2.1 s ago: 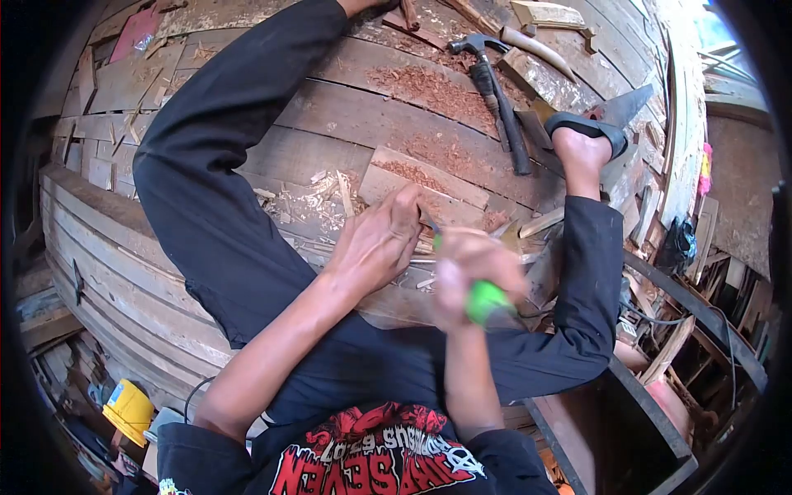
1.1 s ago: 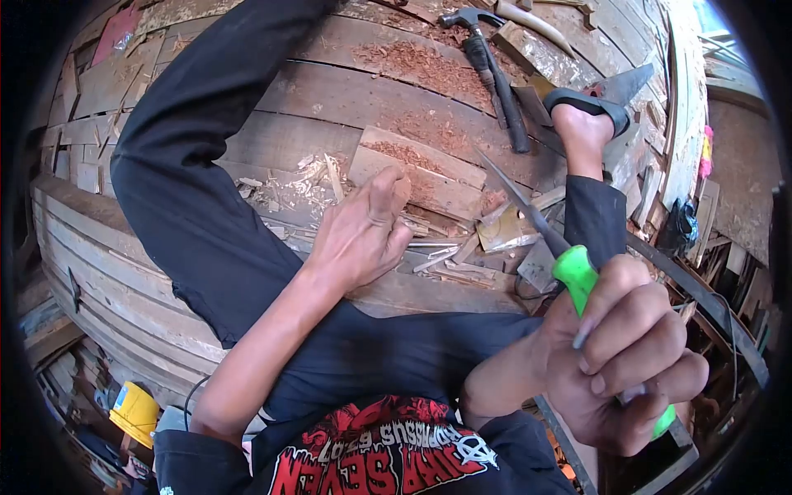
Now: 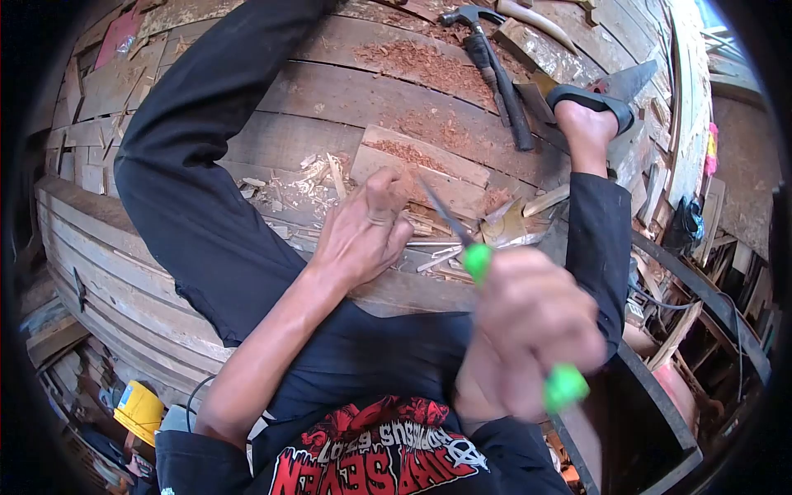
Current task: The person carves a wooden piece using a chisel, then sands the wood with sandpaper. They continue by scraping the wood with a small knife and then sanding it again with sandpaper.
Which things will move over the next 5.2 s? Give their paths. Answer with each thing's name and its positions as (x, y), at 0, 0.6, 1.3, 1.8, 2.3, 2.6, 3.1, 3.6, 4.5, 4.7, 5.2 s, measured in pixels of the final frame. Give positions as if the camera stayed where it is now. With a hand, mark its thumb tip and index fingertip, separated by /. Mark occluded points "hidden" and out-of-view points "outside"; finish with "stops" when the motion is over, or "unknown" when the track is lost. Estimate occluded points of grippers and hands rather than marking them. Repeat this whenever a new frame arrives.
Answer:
green-handled chisel: (489, 275) (460, 223) (482, 239) (479, 220) (485, 230) (499, 231) (481, 205) (516, 232) (519, 212) (569, 207) (566, 250)
pointed carved wooden piece: (400, 189) (400, 192) (402, 198) (403, 193) (402, 196) (409, 190) (428, 181) (433, 191) (441, 194) (434, 198) (410, 209)
left hand: (398, 214)/(392, 171) (402, 219)/(396, 180) (406, 211)/(395, 185) (408, 209)/(395, 179) (406, 213)/(396, 192) (414, 212)/(408, 194) (430, 205)/(418, 180) (436, 210)/(429, 186) (445, 210)/(441, 175) (427, 214)/(421, 179) (411, 231)/(403, 225)
right hand: (506, 348)/(531, 351) (440, 220)/(460, 225) (471, 243)/(484, 253) (464, 208)/(491, 225) (471, 232)/(495, 251) (504, 274)/(521, 263) (490, 196)/(499, 211) (524, 218)/(531, 237) (531, 194)/(534, 214) (602, 178)/(591, 202) (617, 217)/(595, 233)

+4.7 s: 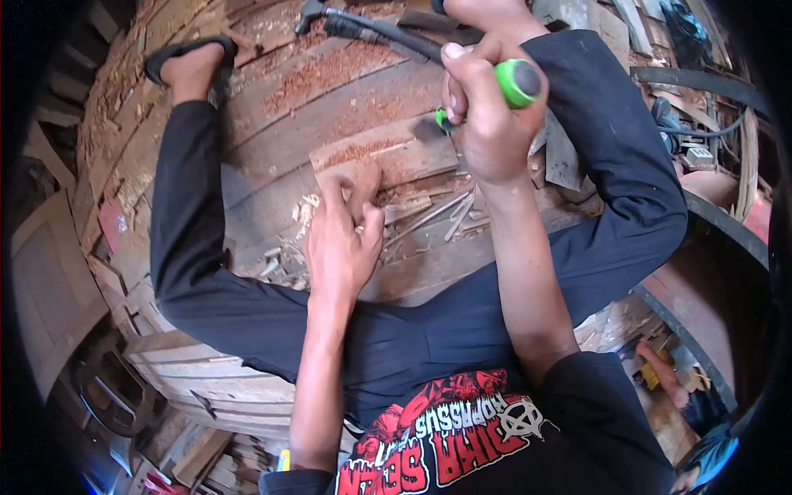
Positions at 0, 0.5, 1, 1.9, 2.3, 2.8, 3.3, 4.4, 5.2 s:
green-handled chisel: (470, 105) (587, 156) (432, 190) (429, 191) (405, 190) (361, 229) stops
pointed carved wooden piece: (365, 188) (378, 201) (337, 211) (347, 230) (333, 227) (317, 226) (348, 247) (306, 201) (304, 181)
worn curved sandpaper sheet: (499, 150) (499, 150) (499, 150) (499, 150) (499, 150) (475, 101) (390, 202) (396, 93) (420, 86)
folded olive sandpaper: hidden hidden hidden hidden hidden hidden hidden (448, 117) (479, 179)
left hand: (368, 206)/(343, 181) (388, 221)/(387, 216) (357, 204)/(352, 202) (326, 182)/(340, 192) (320, 187)/(339, 198) (278, 192)/(312, 190) (348, 184)/(369, 191) (293, 175)/(310, 172) (290, 178)/(315, 177)
right hand: (450, 50)/(469, 85) (530, 71)/(523, 109) (387, 136)/(395, 152) (374, 152)/(390, 157) (382, 176)/(404, 148) (460, 121)/(464, 119) (415, 214)/(394, 199) (446, 89)/(442, 94) (433, 91)/(426, 85)

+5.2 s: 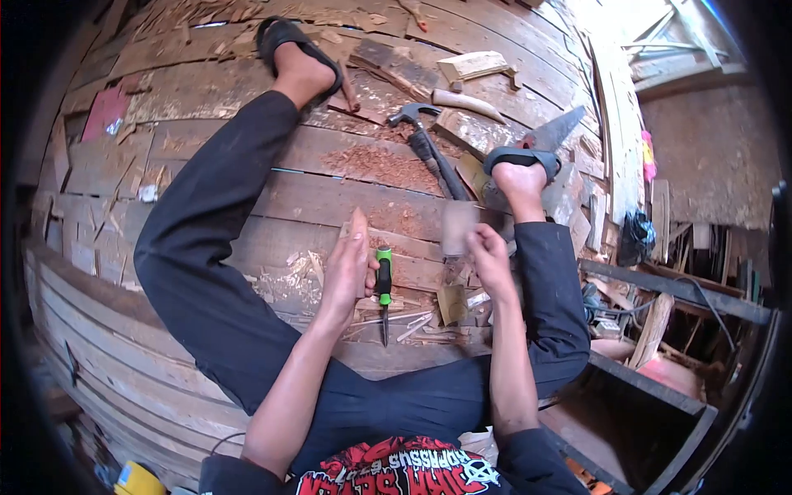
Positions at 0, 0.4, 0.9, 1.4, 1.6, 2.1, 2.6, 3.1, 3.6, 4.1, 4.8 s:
pointed carved wooden piece: (359, 247) (388, 258) (372, 256) (367, 253) (379, 265) (406, 304) (417, 282) (420, 290) (425, 297) (423, 292) (396, 267)
worn curved sandpaper sheet: (459, 228) (442, 261) (420, 275) (425, 276) (424, 269) (449, 257) (444, 267) (433, 302) (435, 297) (432, 296) (445, 280)
left hand: (353, 239)/(366, 250) (391, 264)/(401, 261) (409, 268)/(398, 245) (397, 257)/(393, 247) (397, 264)/(405, 269) (404, 290)/(418, 304) (419, 297)/(412, 273) (413, 326)/(416, 277) (413, 323)/(434, 270) (412, 322)/(426, 272) (391, 281)/(400, 274)
right hand: (467, 237)/(461, 229) (476, 265)/(460, 247) (439, 284)/(435, 273) (454, 293)/(444, 276) (421, 316)/(427, 271) (456, 280)/(454, 267) (428, 286)/(437, 273) (428, 305)/(429, 314) (430, 302)/(425, 312) (430, 295)/(418, 306) (464, 277)/(456, 267)

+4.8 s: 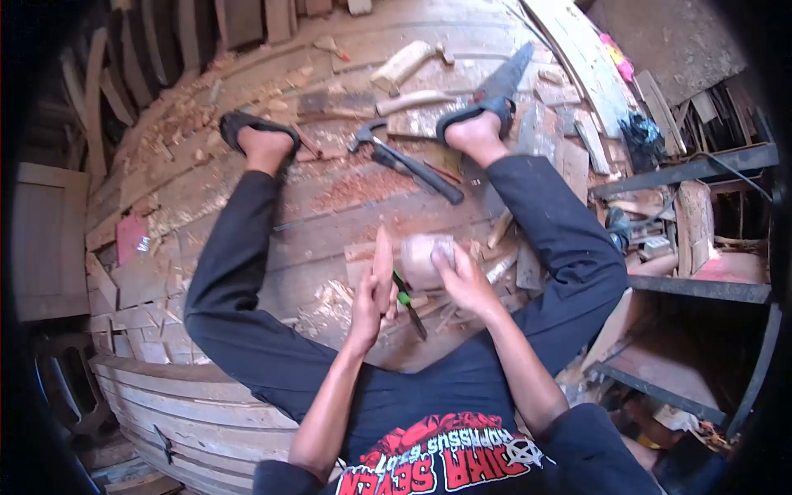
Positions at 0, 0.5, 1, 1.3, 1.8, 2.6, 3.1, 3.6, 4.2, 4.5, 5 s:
pointed carved wooden piece: (382, 266) (351, 276) (418, 268) (411, 287) (405, 302) (398, 275) (382, 278) (387, 281) (399, 263) (384, 275) (387, 262)
worn curved sandpaper sheet: (427, 261) (397, 293) (387, 264) (380, 276) (368, 314) (383, 274) (385, 261) (390, 270) (390, 274) (379, 260) (384, 271)
left hand: (379, 278)/(391, 270) (340, 289)/(351, 276) (376, 260)/(353, 245) (369, 270)/(384, 265) (353, 287)/(369, 284) (366, 263)/(386, 253) (367, 266)/(384, 266) (371, 270)/(388, 273) stops
right hand: (436, 252)/(433, 246) (398, 274)/(408, 264) (420, 254)/(401, 257) (407, 282)/(389, 281) (401, 317)/(387, 302) (400, 280)/(400, 258) (387, 289)/(387, 259) (392, 275)/(393, 253) (398, 265)/(398, 242) (391, 284)/(390, 258) (388, 263)/(381, 237)

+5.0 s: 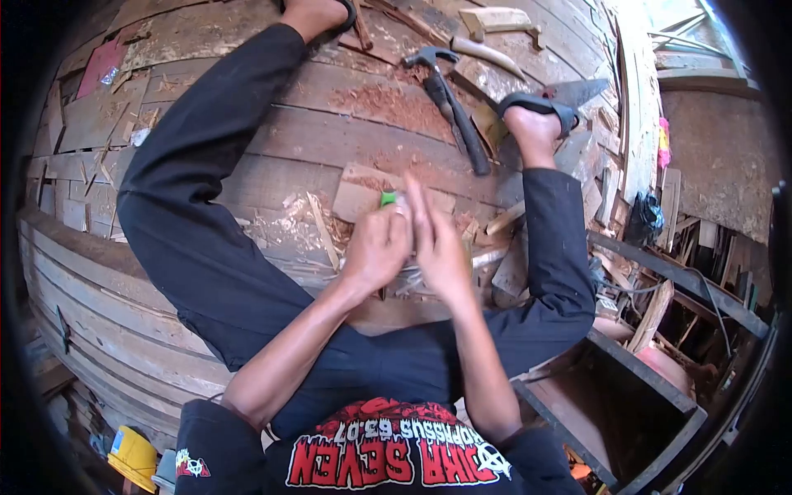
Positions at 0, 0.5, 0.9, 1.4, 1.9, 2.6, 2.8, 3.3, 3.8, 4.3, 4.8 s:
pointed carved wooden piece: (417, 210) (425, 217) (430, 213) (416, 224) (422, 230) (430, 232) (420, 230) (432, 223) (517, 203) (450, 222) (422, 230)
worn curved sandpaper sheet: (403, 217) (410, 219) (414, 221) (401, 203) (408, 216) (413, 223) (407, 212) (416, 217) (399, 187) (399, 187) (423, 194)
left hand: (393, 207)/(397, 224) (408, 212)/(407, 227) (413, 217)/(411, 229) (400, 205)/(402, 220) (410, 223)/(410, 237) (416, 233)/(412, 240) (413, 217)/(410, 230) (413, 206)/(411, 220) (371, 180)/(389, 191) (373, 182)/(387, 180) (402, 189)/(423, 201)
right hand: (421, 212)/(422, 178) (426, 218)/(427, 188) (432, 211)/(434, 180) (421, 235)/(423, 198) (425, 240)/(432, 213) (435, 235)/(435, 204) (424, 243)/(428, 210) (437, 223)/(438, 194) (544, 203)/(511, 197) (466, 221)/(431, 217) (427, 234)/(410, 233)

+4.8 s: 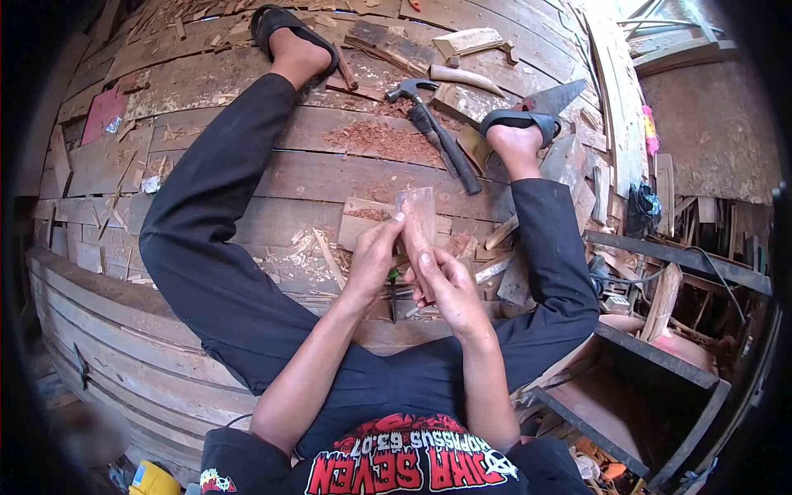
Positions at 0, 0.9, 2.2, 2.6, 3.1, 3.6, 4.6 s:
pointed carved wooden piece: (418, 250) (395, 266) (376, 260) (376, 244) (381, 248) (391, 251) (388, 247)
worn curved sandpaper sheet: (416, 218) (443, 273) (390, 246) (391, 265) (393, 245) (402, 225) (403, 249)
left hand: (396, 216)/(417, 225) (382, 205)/(399, 243) (373, 217)/(391, 215) (372, 203)/(393, 199) (376, 207)/(392, 200) (384, 207)/(402, 196) (392, 203)/(412, 198)
right hand: (422, 253)/(408, 255) (444, 251)/(449, 252) (391, 278)/(386, 258) (393, 280)/(388, 260) (393, 264)/(392, 247) (400, 252)/(397, 233) (400, 274)/(399, 253)

